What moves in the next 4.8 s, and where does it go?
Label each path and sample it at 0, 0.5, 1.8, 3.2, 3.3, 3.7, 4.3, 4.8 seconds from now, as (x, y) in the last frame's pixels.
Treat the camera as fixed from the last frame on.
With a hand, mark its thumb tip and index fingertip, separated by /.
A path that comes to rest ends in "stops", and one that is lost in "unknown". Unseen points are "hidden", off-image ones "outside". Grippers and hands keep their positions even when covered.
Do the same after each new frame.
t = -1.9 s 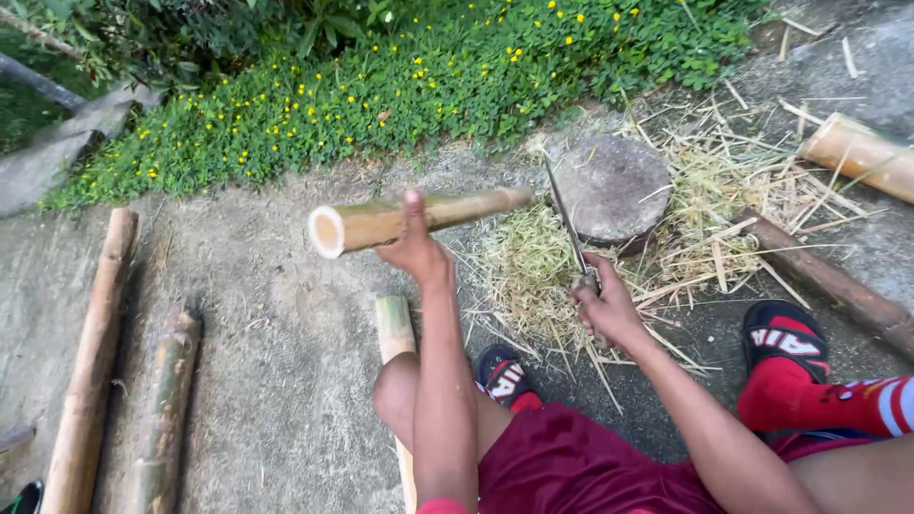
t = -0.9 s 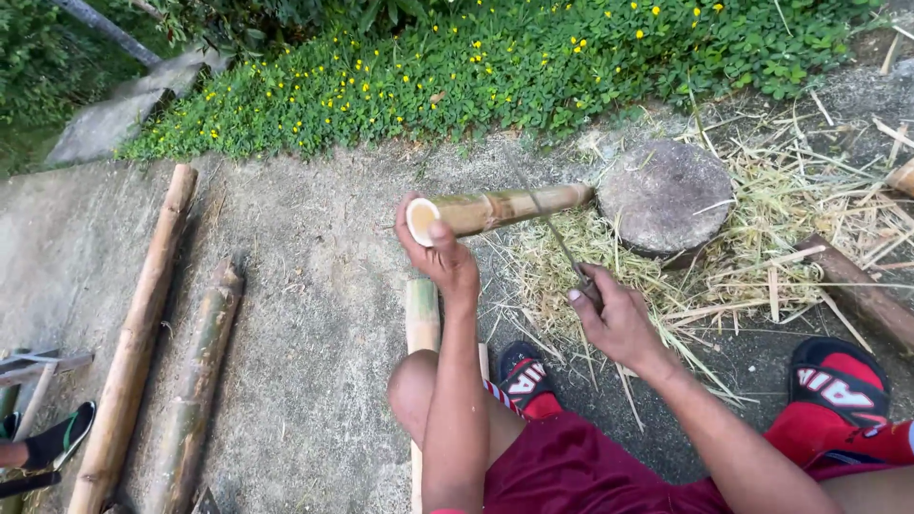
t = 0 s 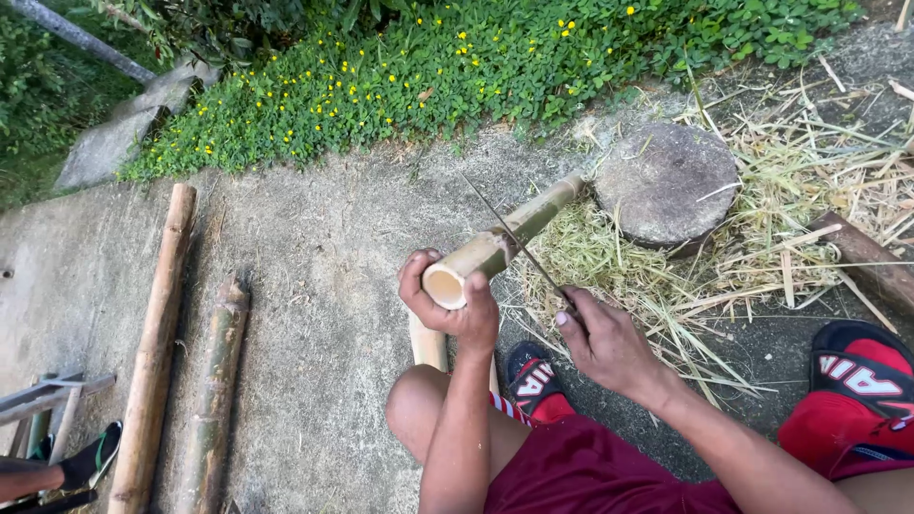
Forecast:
green bamboo tube: (500, 243) (510, 242) (516, 244) (518, 239) (514, 232) (516, 233) stops
long-bladed knife: (520, 244) (495, 264) (528, 269) (512, 257) (499, 267) (557, 241) (515, 267) (522, 260)
left hand: (477, 275)/(427, 254) (492, 298)/(441, 268) (497, 301)/(446, 269) (497, 281)/(447, 262) (494, 286)/(445, 261) (498, 298)/(443, 257) (508, 295)/(455, 261) (516, 303)/(458, 265)
right hand: (560, 317)/(562, 291) (563, 314)/(561, 303) (574, 314)/(577, 309) (576, 319)/(577, 305) (575, 323)/(575, 309) (591, 308)/(593, 301) (572, 331)/(574, 318) (579, 325)/(579, 314)

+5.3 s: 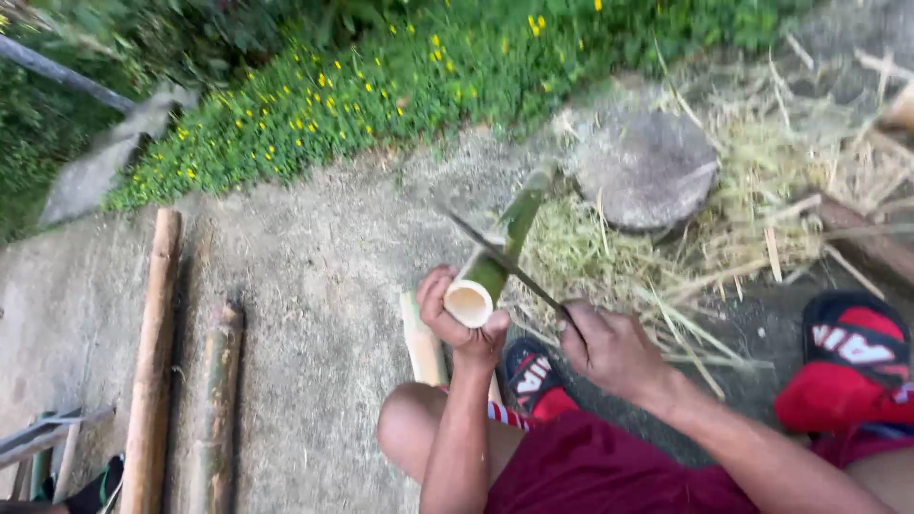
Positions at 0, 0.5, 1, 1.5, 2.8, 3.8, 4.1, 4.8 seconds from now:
long-bladed knife: (510, 266) (500, 259) (517, 251) (529, 257) (515, 257) (512, 249) (522, 239) (522, 261)
left hand: (516, 323)/(446, 282) (502, 313)/(436, 275) (499, 313)/(437, 278) (484, 314)/(431, 279) (482, 316)/(436, 278) (487, 323)/(438, 283) (483, 317)/(435, 282) (493, 331)/(453, 287)
right hand: (570, 324)/(568, 313) (565, 318)/(566, 307) (571, 305)/(571, 295) (570, 302)/(570, 292) (573, 311)/(576, 299) (574, 310)/(578, 297) (581, 306)/(582, 300) (577, 314)/(579, 307)

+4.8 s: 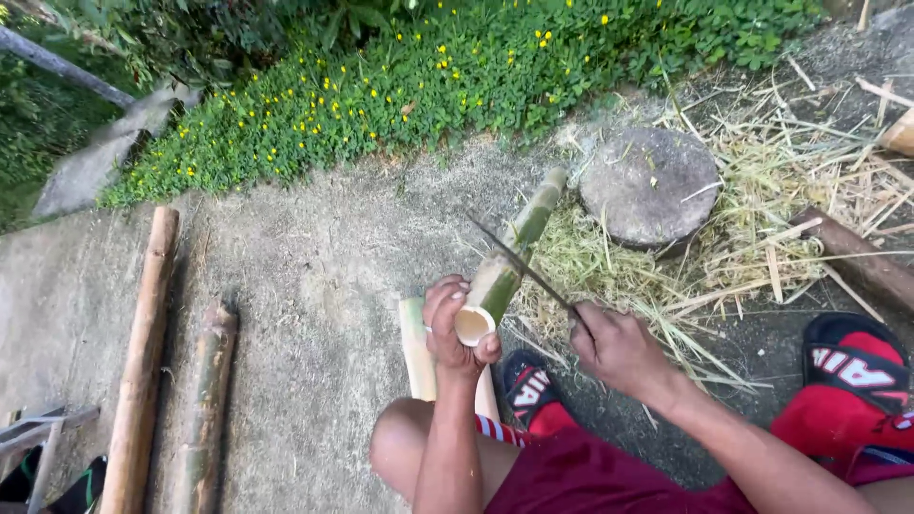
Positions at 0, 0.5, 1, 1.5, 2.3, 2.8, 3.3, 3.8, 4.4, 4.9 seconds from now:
green bamboo tube: (510, 260) (509, 268) (507, 255) (506, 259) (476, 247) (492, 264) (500, 265) (501, 254) (497, 251) (494, 251)
long-bladed knife: (526, 268) (531, 267) (521, 265) (544, 266) (552, 275) (502, 286) (515, 277) (513, 258) (533, 251) (519, 277)
left hand: (498, 336)/(458, 291) (493, 335)/(456, 293) (494, 335)/(456, 292) (491, 331)/(455, 288) (458, 286)/(410, 274) (495, 335)/(437, 293) (505, 338)/(445, 294) (517, 343)/(447, 302) (534, 322)/(465, 268) (533, 319)/(457, 275)
right hand: (579, 322)/(581, 315) (584, 315)/(588, 310) (577, 319)/(580, 319) (581, 312)/(586, 314) (580, 314)/(579, 313) (566, 337)/(568, 321) (569, 332)/(573, 322) (568, 331)/(570, 320) (570, 317)/(556, 300) (569, 323)/(563, 300)

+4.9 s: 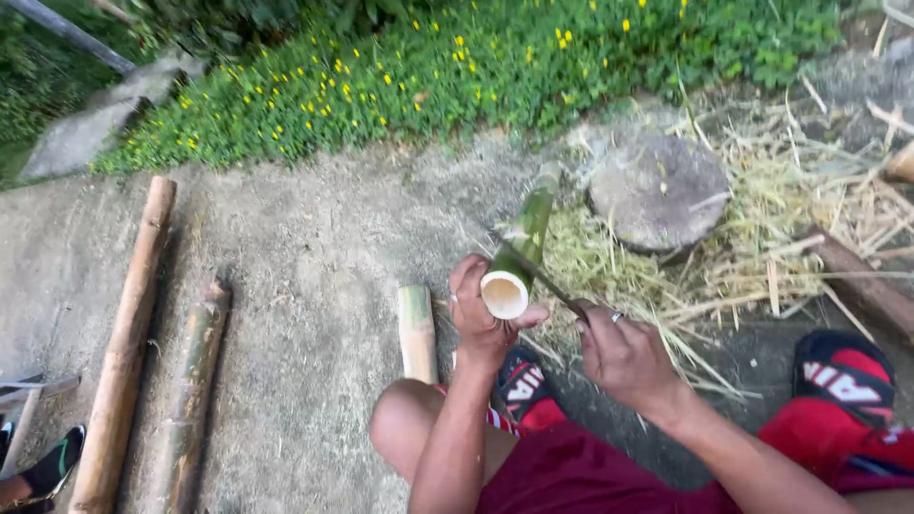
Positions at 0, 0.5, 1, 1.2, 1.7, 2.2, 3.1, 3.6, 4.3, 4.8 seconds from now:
long-bladed knife: (540, 277) (565, 253) (533, 282) (539, 275) (553, 280) (547, 265) (535, 286) (544, 273) (558, 275) (565, 279)
left hand: (553, 319)/(482, 267) (537, 309)/(477, 260) (530, 308)/(473, 265) (528, 311)/(474, 268) (531, 308)/(478, 264) (536, 306)/(480, 263) (542, 315)/(482, 264) (531, 315)/(482, 266) stops
right hand: (586, 327)/(582, 305) (602, 305)/(600, 294) (592, 338)/(589, 317) (595, 334)/(593, 319) (597, 335)/(598, 324) (597, 328)/(598, 311) (596, 346)/(592, 318) (602, 339)/(601, 319) (604, 342)/(600, 320) (608, 326)/(602, 304)

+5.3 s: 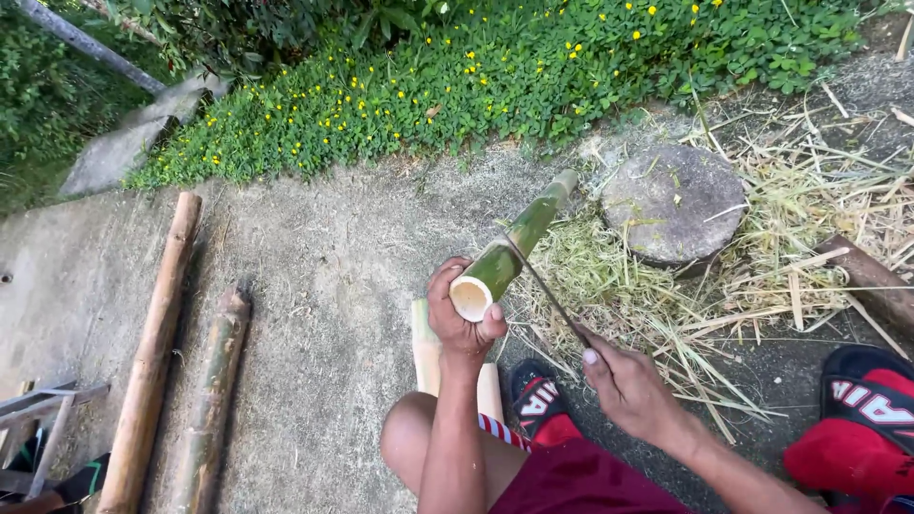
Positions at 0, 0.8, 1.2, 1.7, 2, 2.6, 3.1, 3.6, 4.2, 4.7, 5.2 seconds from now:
long-bladed knife: (547, 293) (545, 299) (524, 296) (551, 282) (552, 290) (541, 312) (523, 296) (541, 281) (545, 281) (531, 305) (571, 270)
right hand: (585, 359)/(574, 323) (583, 353)/(572, 329) (576, 354)/(565, 326) (591, 333)/(582, 316) (588, 340)/(577, 324) (583, 352)/(572, 324) (575, 355)/(564, 329) (585, 340)/(575, 319) (587, 337)/(577, 316) (583, 351)/(572, 322) (601, 320)/(598, 311)

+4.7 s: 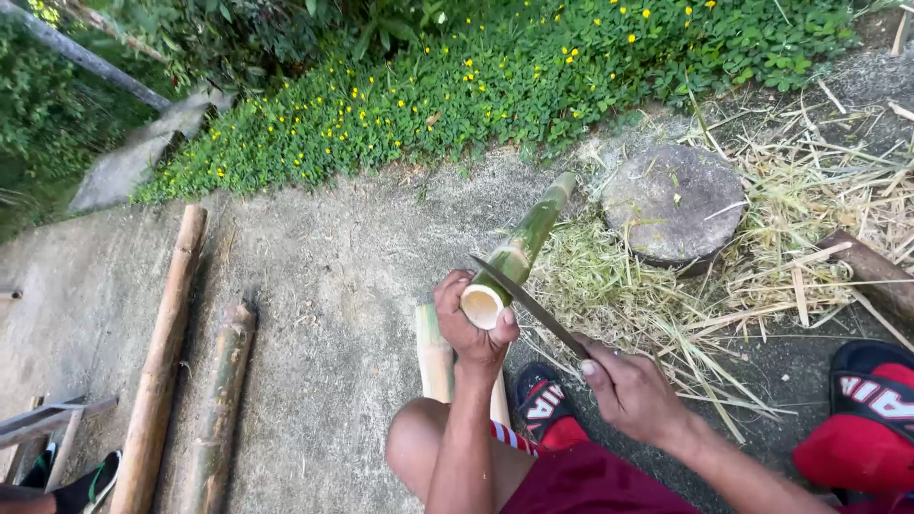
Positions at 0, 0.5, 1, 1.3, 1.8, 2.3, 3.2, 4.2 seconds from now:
green bamboo tube: (517, 253) (510, 250) (517, 249) (518, 254) (518, 249) (512, 249) (500, 240) (513, 246)
long-bladed knife: (533, 307) (572, 271) (540, 290) (566, 276) (543, 292) (547, 284) (587, 289) (530, 294)
left hand: (513, 304)/(464, 277) (508, 303)/(458, 276) (514, 312)/(468, 278) (511, 308)/(467, 274) (511, 309)/(469, 275) (505, 308)/(462, 272) (498, 301)/(441, 257) (524, 309)/(467, 278)
right hand: (585, 352)/(574, 323) (603, 320)/(600, 311) (589, 345)/(578, 319) (601, 323)/(593, 314) (592, 339)/(577, 320) (594, 341)/(578, 320) (604, 335)/(598, 295) (586, 346)/(574, 316)

